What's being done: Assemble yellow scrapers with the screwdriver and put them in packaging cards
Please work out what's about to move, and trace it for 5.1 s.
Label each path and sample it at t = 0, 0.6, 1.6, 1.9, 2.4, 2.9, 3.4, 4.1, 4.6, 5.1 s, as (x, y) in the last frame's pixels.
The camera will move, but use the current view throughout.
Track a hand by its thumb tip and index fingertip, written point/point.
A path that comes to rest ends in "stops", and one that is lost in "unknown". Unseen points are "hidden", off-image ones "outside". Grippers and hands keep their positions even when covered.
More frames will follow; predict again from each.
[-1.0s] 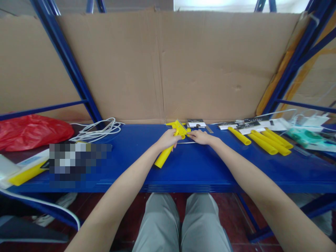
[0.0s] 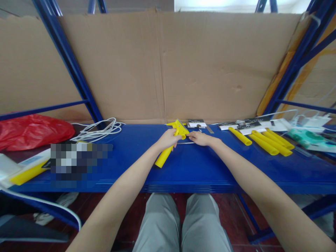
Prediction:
yellow plastic scraper: (169, 149) (168, 149) (173, 142) (181, 138) (186, 136) (174, 132) (157, 136) (169, 141) (165, 140) (153, 136)
left hand: (180, 138)/(182, 138) (180, 138)/(182, 138) (184, 132)/(185, 134) (190, 128)/(192, 130) (192, 129)/(194, 130) (182, 123)/(184, 125) (164, 127)/(163, 123) (176, 141)/(182, 132) (176, 137)/(180, 132) (161, 131)/(162, 124)
right hand: (190, 137)/(186, 136) (188, 137)/(186, 138) (201, 126)/(197, 126) (204, 126)/(199, 125) (205, 126)/(200, 125) (204, 134)/(198, 137) (200, 136)/(193, 136) (200, 134)/(193, 134) (202, 138)/(202, 140) (202, 143)/(201, 143)

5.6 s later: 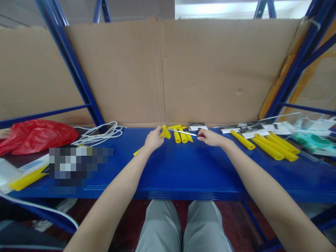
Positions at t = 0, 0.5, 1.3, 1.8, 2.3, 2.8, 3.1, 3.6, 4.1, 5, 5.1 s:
yellow plastic scraper: (153, 141) (154, 142) (154, 143) (155, 143) (156, 143) (159, 146) stops
left hand: (162, 137)/(163, 129) (164, 137)/(166, 130) (163, 137)/(164, 131) (161, 138)/(162, 133) (161, 140)/(162, 133) (165, 144)/(165, 133) stops
right hand: (198, 137)/(198, 138) (199, 138)/(198, 139) (197, 140)/(198, 140) (194, 142)/(197, 140) (193, 143)/(200, 142) (195, 139)/(200, 141) (196, 139)/(199, 141) (194, 139)/(200, 144) (193, 138)/(198, 145) (195, 139)/(198, 139) (196, 139)/(198, 138)

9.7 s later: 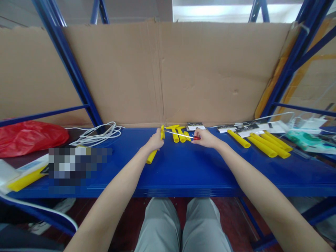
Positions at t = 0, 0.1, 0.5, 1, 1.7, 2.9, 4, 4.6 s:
yellow plastic scraper: (156, 145) (157, 145) (157, 145) (157, 144) (157, 145) (157, 144) (169, 143) (170, 144)
red-handled screwdriver: (188, 137) (189, 136) (190, 136) (190, 136) (190, 137) (190, 143) (193, 147) (193, 147)
left hand: (162, 141)/(162, 132) (162, 141)/(162, 132) (162, 141)/(163, 131) (162, 142)/(163, 132) (161, 142)/(163, 132) (162, 141)/(164, 131) (173, 141)/(183, 130) (175, 141)/(184, 130)
right hand: (193, 142)/(194, 138) (193, 141)/(195, 140) (195, 142)/(197, 139) (194, 140)/(197, 140) (194, 142)/(196, 139) (196, 145)/(197, 143) (182, 132)/(185, 136) (183, 135)/(186, 134)

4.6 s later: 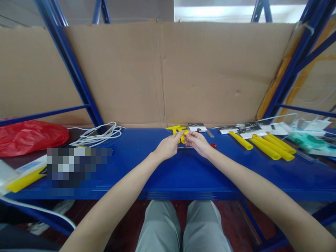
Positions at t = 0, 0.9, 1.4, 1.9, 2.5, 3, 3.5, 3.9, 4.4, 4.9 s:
yellow plastic scraper: (171, 145) (170, 144) (171, 144) (163, 140) (161, 139) (164, 139) (169, 140) (189, 140) (190, 140) (161, 128)
left hand: (175, 142)/(185, 131) (177, 143)/(184, 132) (177, 143)/(184, 131) (168, 137)/(171, 124) (168, 137)/(170, 125) (170, 138)/(174, 125) (177, 136)/(177, 126) (197, 136)/(199, 130) (195, 136)/(197, 132) (168, 125)/(167, 110)
right hand: (184, 136)/(188, 135) (184, 133)/(187, 135) (184, 132)/(187, 135) (190, 134)/(189, 134) (206, 135)/(204, 138) (204, 134)/(203, 136) (209, 133)/(207, 135) (209, 133)/(206, 133) (209, 132)/(207, 134) (207, 139)/(202, 143)

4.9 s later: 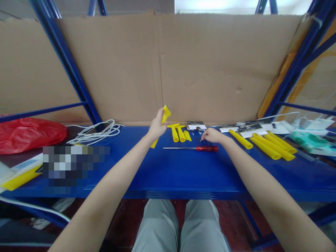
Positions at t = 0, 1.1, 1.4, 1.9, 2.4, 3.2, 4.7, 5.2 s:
yellow plastic scraper: (160, 127) (163, 138) (163, 138) (163, 138) (163, 138) (169, 139) stops
left hand: (167, 124)/(166, 108) (168, 137)/(180, 129) (168, 138)/(181, 130) unknown
right hand: (207, 137)/(201, 141) (201, 137)/(193, 137) (200, 137)/(191, 138) (202, 133)/(194, 132) (202, 136)/(194, 136) (187, 135)/(187, 138) (211, 131)/(212, 129) (209, 132)/(211, 131)

